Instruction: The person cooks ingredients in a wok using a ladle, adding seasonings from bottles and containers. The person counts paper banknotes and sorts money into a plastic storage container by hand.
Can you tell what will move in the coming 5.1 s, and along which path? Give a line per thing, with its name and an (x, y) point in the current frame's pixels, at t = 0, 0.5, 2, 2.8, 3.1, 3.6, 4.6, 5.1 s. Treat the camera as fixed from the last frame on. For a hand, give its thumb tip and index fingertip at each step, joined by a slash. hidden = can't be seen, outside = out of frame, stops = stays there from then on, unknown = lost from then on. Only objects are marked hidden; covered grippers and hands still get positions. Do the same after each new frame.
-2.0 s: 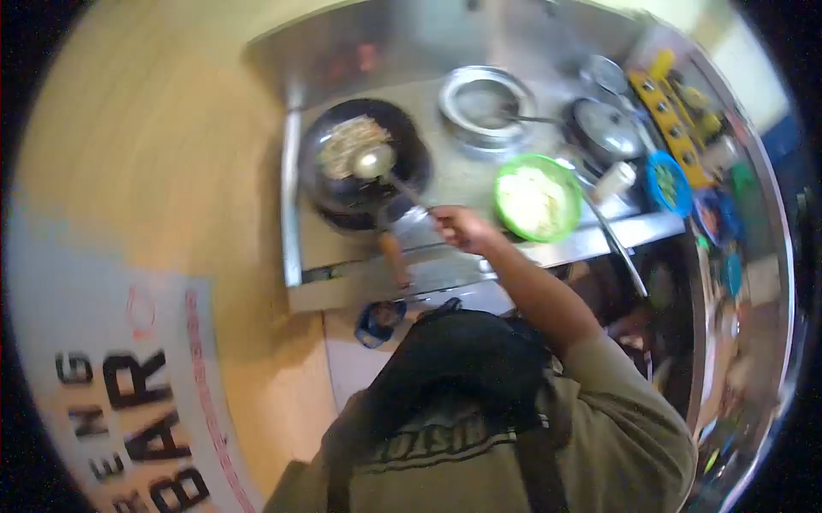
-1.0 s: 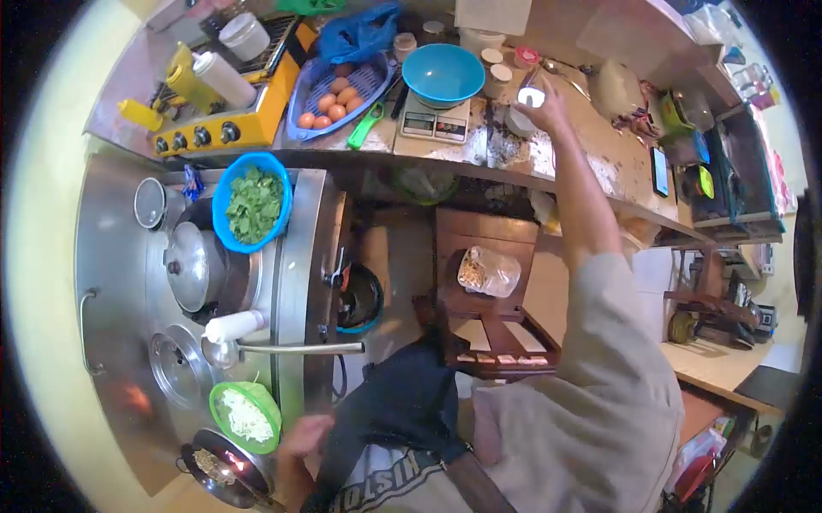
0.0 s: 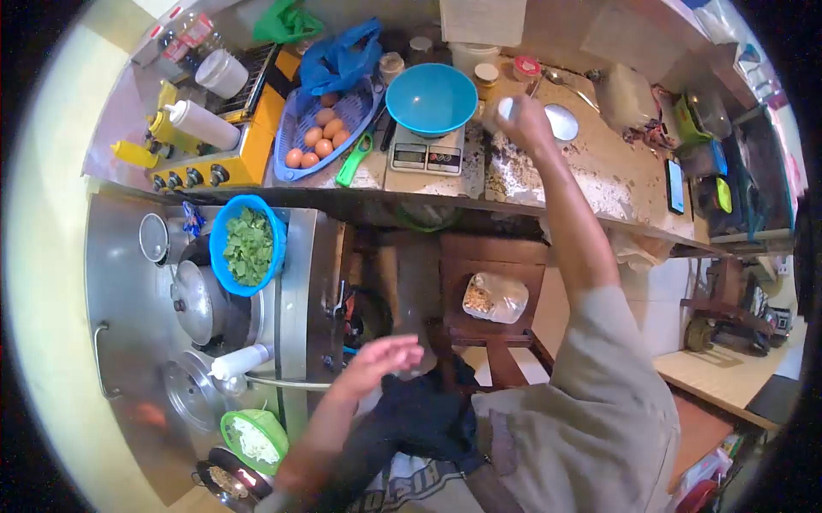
small seasoning jar: (497, 118) (471, 284) (406, 309) (356, 333) (293, 388) (249, 501) (235, 505) (240, 511)
white jar lid: (507, 108) (487, 274) (509, 162) (509, 162) (509, 162) hidden hidden hidden
long pink plastic spoon: (565, 175) (565, 175) (570, 160) (519, 189) (272, 440) outside outside (228, 499)
left hand: (404, 353)/(413, 335) (461, 252)/(481, 265) (414, 275)/(443, 299) (349, 301)/(390, 303) (263, 382)/(288, 366) (241, 510)/(238, 503) outside/(230, 508) outside
right hand: (495, 114)/(514, 102) (485, 293)/(488, 256) (570, 171)/(575, 167) (557, 218)/(556, 208) (320, 432)/(291, 429) outside outside/(224, 511) (224, 498)/(224, 495)

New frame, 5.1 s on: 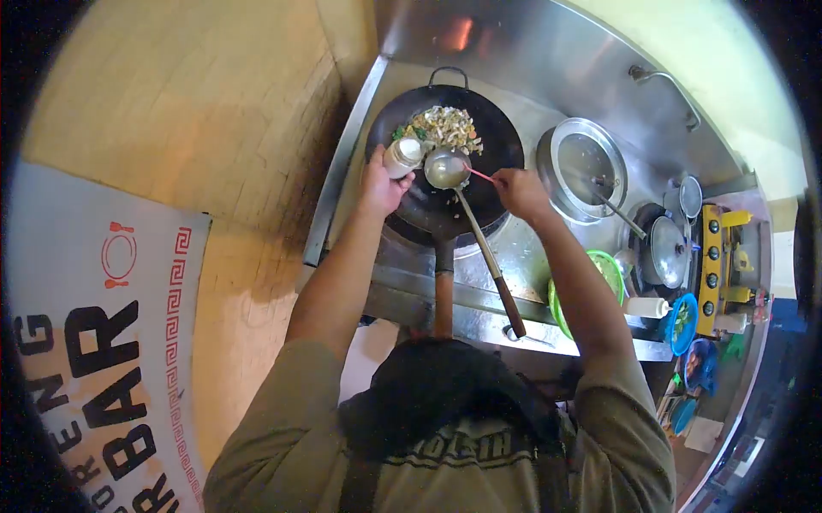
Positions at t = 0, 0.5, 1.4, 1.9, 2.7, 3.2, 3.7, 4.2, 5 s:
small seasoning jar: (403, 156) (428, 162) (390, 159) (505, 228) (644, 419) (627, 479) (620, 500) (641, 449) (650, 449)
white jar lid: hidden hidden hidden hidden (653, 442) (635, 489) (625, 508) (645, 452) (655, 453)
long pink plastic spoon: (478, 173) (461, 167) (483, 167) (649, 327) (659, 426) stops
left hand: (384, 143)/(402, 143) (405, 143)/(426, 150) (371, 146)/(390, 147) (521, 233)/(535, 225) (658, 418)/(654, 429) (632, 475)/(626, 480) (614, 509)/(626, 500) (635, 466)/(645, 457) (638, 467)/(649, 459)
right hand: (496, 178)/(495, 176) (492, 177)/(489, 172) (504, 181)/(503, 178) (648, 363)/(652, 354) (657, 443)/(660, 445) (630, 495)/(636, 491) outside outside outside

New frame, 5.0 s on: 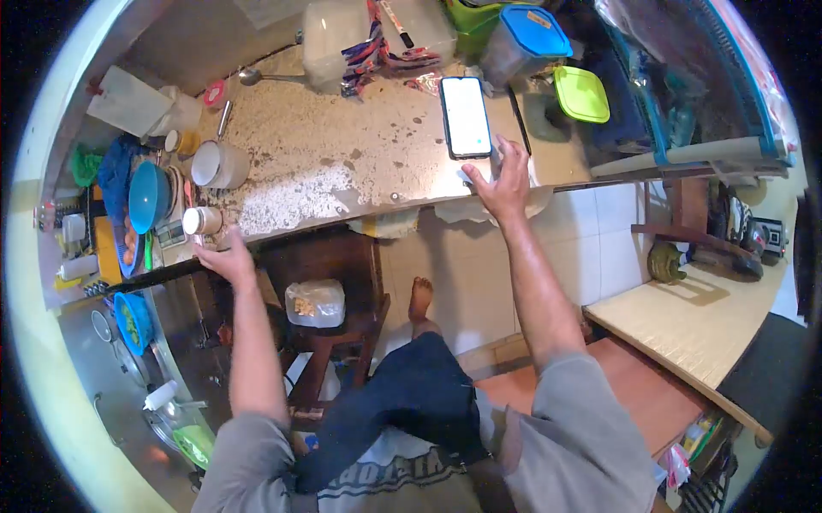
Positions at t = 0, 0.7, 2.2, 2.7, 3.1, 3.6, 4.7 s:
left hand: (233, 224)/(198, 236) (346, 192)/(322, 171) (408, 366)/(411, 331) outside/(364, 506) (375, 485)/(374, 475) (472, 512)/(471, 503) outside
right hand: (466, 166)/(502, 134) (465, 157)/(498, 121) (489, 379)/(525, 344) outside outside (488, 505)/(495, 502) outside

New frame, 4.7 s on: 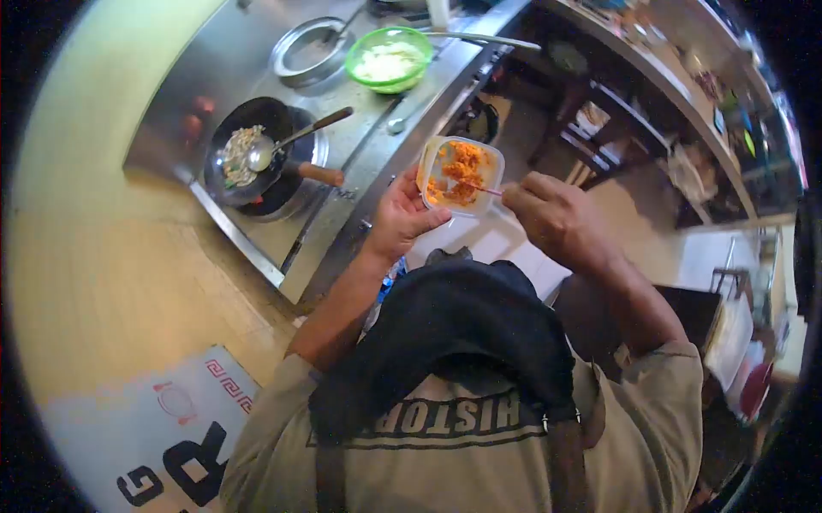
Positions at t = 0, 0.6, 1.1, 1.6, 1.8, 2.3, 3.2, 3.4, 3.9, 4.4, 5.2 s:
metal ladle with wooden handle: (298, 135) (298, 135) (298, 135) (298, 135) (298, 135) (298, 135) (298, 135) (291, 141) (281, 109) (278, 138) (283, 111)
square container of orange paste: (460, 177) (327, 75) (239, 147) (303, 302) (314, 294) (420, 369) (605, 402) hidden hidden hidden hidden
small purple spoon: (483, 190) (352, 90) (237, 80) (228, 132) (226, 132) (427, 374) hidden hidden hidden hidden hidden
left hand: (450, 214)/(437, 160) (355, 112)/(327, 97) (272, 164)/(258, 170) (323, 310)/(321, 318) (343, 301)/(337, 309) (430, 339)/(421, 350) (443, 351)/(431, 347) (369, 301)/(355, 289) (395, 209)/(386, 211) (341, 221)/(357, 217) (320, 152)/(320, 157)
right hand: (524, 210)/(513, 200) (384, 93)/(391, 98) (271, 72)/(277, 73) (246, 124)/(244, 125) (241, 119)/(246, 119) (401, 352)/(389, 348) (297, 106)/(315, 98) (302, 126)/(312, 135) (330, 93)/(310, 93) (312, 135)/(306, 131) (325, 62)/(303, 72)

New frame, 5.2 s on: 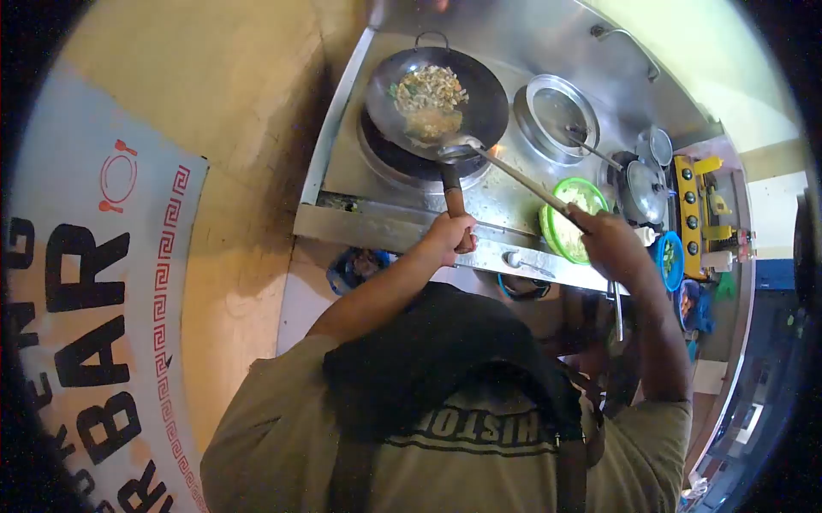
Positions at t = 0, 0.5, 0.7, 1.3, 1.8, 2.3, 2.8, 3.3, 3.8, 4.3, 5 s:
metal ladle with wooden handle: (516, 176) (475, 149) (490, 146) (481, 142) (475, 163) (478, 146) (464, 130) (478, 149) (461, 121) (457, 117) (484, 141)
right hand: (588, 237)/(572, 205) (508, 203)/(506, 190) (507, 202)/(509, 189) (505, 201)/(502, 182) (520, 220)/(512, 192) (517, 210)/(510, 178) (493, 187)/(492, 160) (517, 209)/(512, 180) (491, 174)/(487, 149) (484, 160)/(477, 134) (525, 200)/(517, 171)

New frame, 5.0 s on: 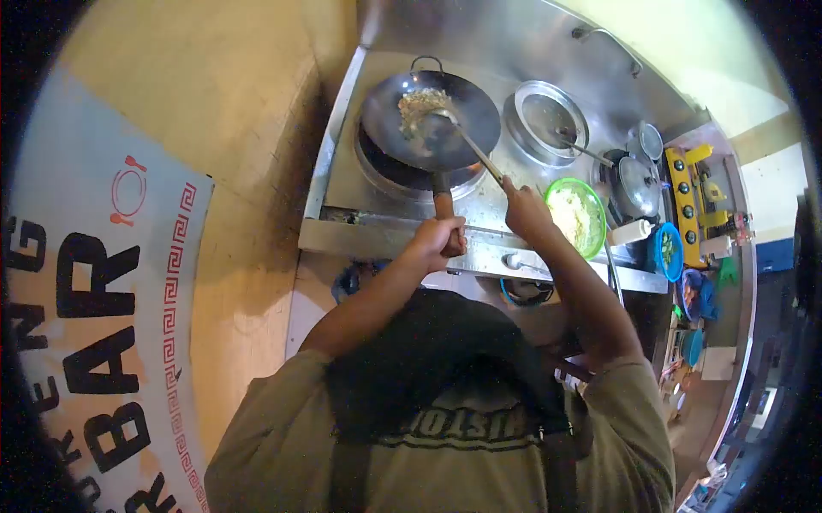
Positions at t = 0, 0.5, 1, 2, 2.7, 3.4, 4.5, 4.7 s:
metal ladle with wooden handle: (475, 147) (463, 162) (489, 142) (480, 165) (465, 149) (464, 153) (439, 193) (450, 194)
black wok with wooden handle: (430, 121) (431, 122) (428, 118) (429, 119) (429, 117) (433, 117) (483, 113) (483, 113)
left hand: (464, 218)/(460, 225) (454, 222)/(451, 223) (458, 221)/(452, 221) (455, 221)/(451, 223) (436, 221)/(431, 222) (430, 210)/(429, 214) (429, 209)/(429, 220) (447, 194)/(447, 210)
right hand: (518, 200)/(509, 173) (506, 209)/(500, 187) (529, 184)/(519, 162) (527, 221)/(518, 196) (504, 197)/(497, 178) (487, 197)/(488, 181) (621, 227)/(637, 237) (621, 219)/(634, 223)

